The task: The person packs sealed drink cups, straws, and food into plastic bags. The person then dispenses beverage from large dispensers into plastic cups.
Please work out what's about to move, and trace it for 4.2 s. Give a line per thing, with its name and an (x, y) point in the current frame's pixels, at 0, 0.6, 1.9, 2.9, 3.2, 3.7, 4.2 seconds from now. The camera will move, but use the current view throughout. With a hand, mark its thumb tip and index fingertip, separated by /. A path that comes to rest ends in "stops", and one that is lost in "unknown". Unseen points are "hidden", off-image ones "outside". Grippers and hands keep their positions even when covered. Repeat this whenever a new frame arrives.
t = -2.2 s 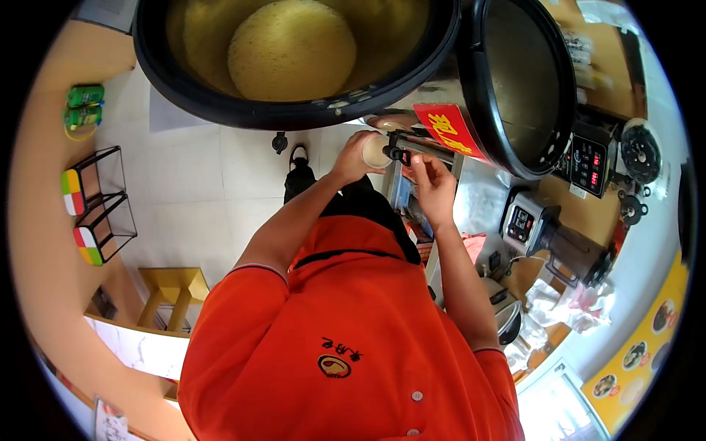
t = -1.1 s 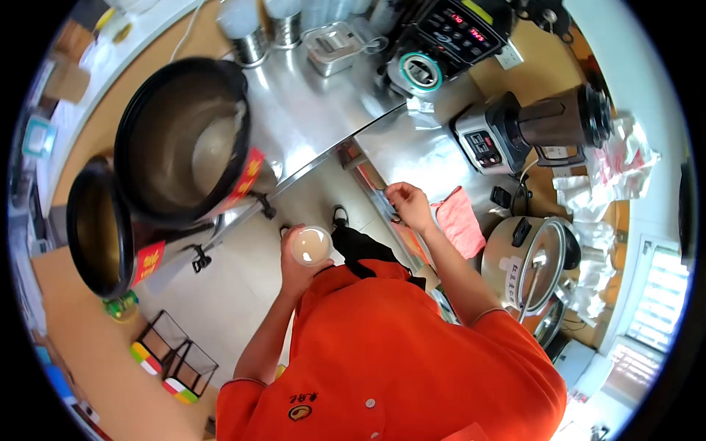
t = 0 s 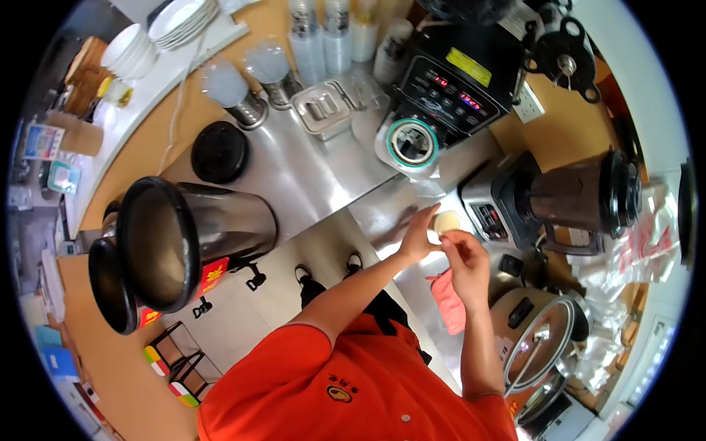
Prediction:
left hand: (446, 247)/(438, 205) (271, 363)/(264, 360) (227, 308)/(208, 297) (220, 312)/(201, 297) stops
right hand: (445, 243)/(445, 237) (359, 93)/(362, 88) (198, 309)/(208, 312) (346, 315)/(356, 315) (344, 309)/(352, 310) (350, 313)/(356, 313) (351, 318)/(357, 316)

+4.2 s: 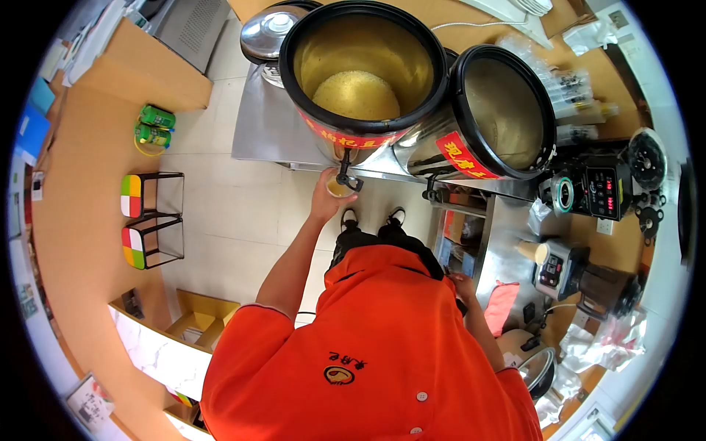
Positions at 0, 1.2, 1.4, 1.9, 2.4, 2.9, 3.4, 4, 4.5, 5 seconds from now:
right hand: (449, 276)/(448, 277) (444, 284)/(444, 284) (444, 283)/(444, 283) (446, 282)/(446, 284) (445, 280)/(444, 279) (447, 279)/(447, 278) (448, 279)/(448, 280) (448, 278)/(448, 280) (430, 243)/(425, 245) (361, 186)/(364, 181)

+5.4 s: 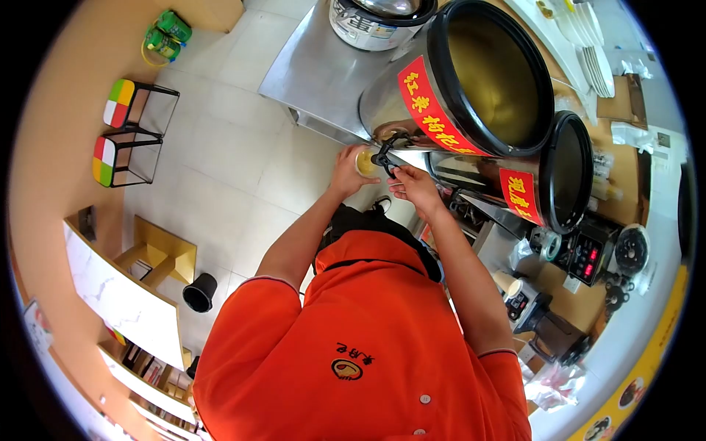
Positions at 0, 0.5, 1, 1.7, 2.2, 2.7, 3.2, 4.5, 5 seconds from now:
clear plastic cup for yellow drink: (367, 162) (366, 161) (367, 162) (366, 163) (366, 164) (367, 163) (367, 164) (357, 205) (473, 274)
left hand: (378, 181)/(369, 147) (376, 180)/(367, 146) (373, 181)/(365, 147) (372, 181)/(365, 148) (373, 180)/(365, 149) (373, 181)/(367, 148) (373, 182)/(366, 149) (373, 230)/(370, 194) (478, 300)/(493, 272)
right hand: (394, 169)/(390, 173) (396, 165)/(391, 173) (394, 164)/(390, 172) (394, 166)/(390, 173) (394, 166)/(391, 174) (394, 166)/(391, 175) (392, 156)/(389, 170) (478, 277)/(471, 278) (482, 311)/(479, 309)

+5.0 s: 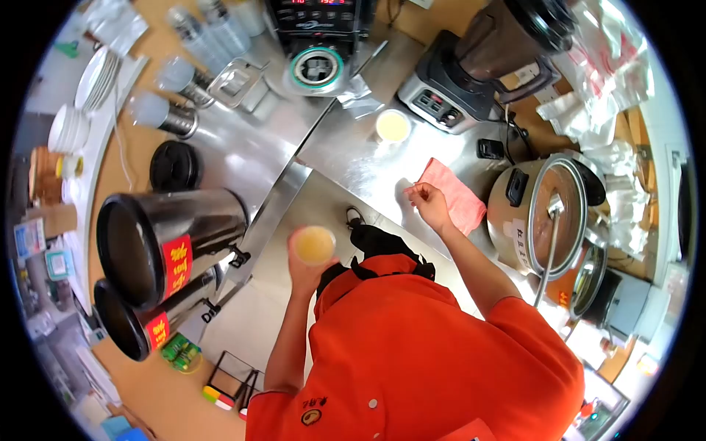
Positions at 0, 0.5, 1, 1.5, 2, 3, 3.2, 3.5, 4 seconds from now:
clear plastic cup for yellow drink: (313, 246) (422, 167) (435, 147) stops
clear plastic cup for yellow drink: hidden hidden hidden hidden hidden (115, 5) (39, 201) (198, 382) (221, 307)
left hand: (338, 256)/(303, 228) (437, 182)/(423, 148) (449, 162)/(431, 126) (287, 265)/(281, 281) (280, 325)/(283, 341) (241, 326)/(249, 341) (190, 368)/(184, 371) (200, 378)/(188, 374) (231, 305)/(213, 301)
right hand: (411, 192)/(409, 195) (439, 218)/(444, 197) (442, 235)/(445, 225) (331, 201)/(345, 203) (191, 119)/(205, 117) outside (64, 264)/(50, 204) (213, 373)/(207, 359) (204, 319)/(214, 317)

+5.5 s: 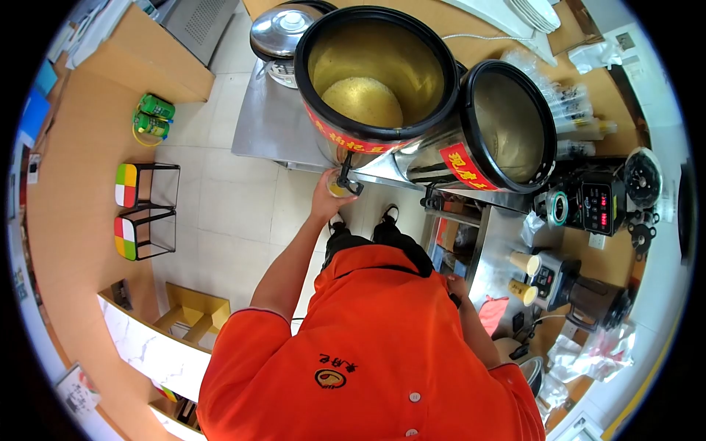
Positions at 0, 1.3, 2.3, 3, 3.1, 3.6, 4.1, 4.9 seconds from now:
right hand: (441, 276)/(443, 278) (441, 271)/(442, 270) (436, 216)/(440, 215) (449, 251)/(451, 247) (449, 251)/(451, 249) (449, 256)/(452, 259) (448, 259)/(453, 259) (448, 262)/(452, 262)

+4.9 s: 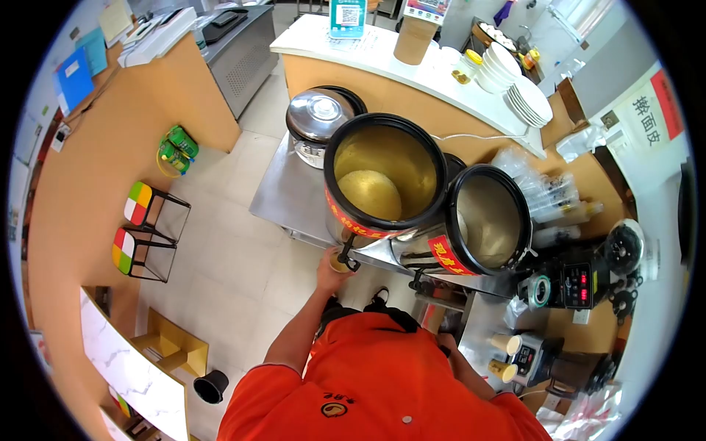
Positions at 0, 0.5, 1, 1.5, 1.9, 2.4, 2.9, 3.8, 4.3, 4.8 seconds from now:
right hand: (430, 341)/(434, 342) (432, 335)/(434, 339) (434, 336)/(436, 340) (435, 338)/(435, 341) (434, 338)/(436, 341) (435, 343)/(436, 345) (400, 312)/(408, 317) (348, 262)/(349, 264) stops

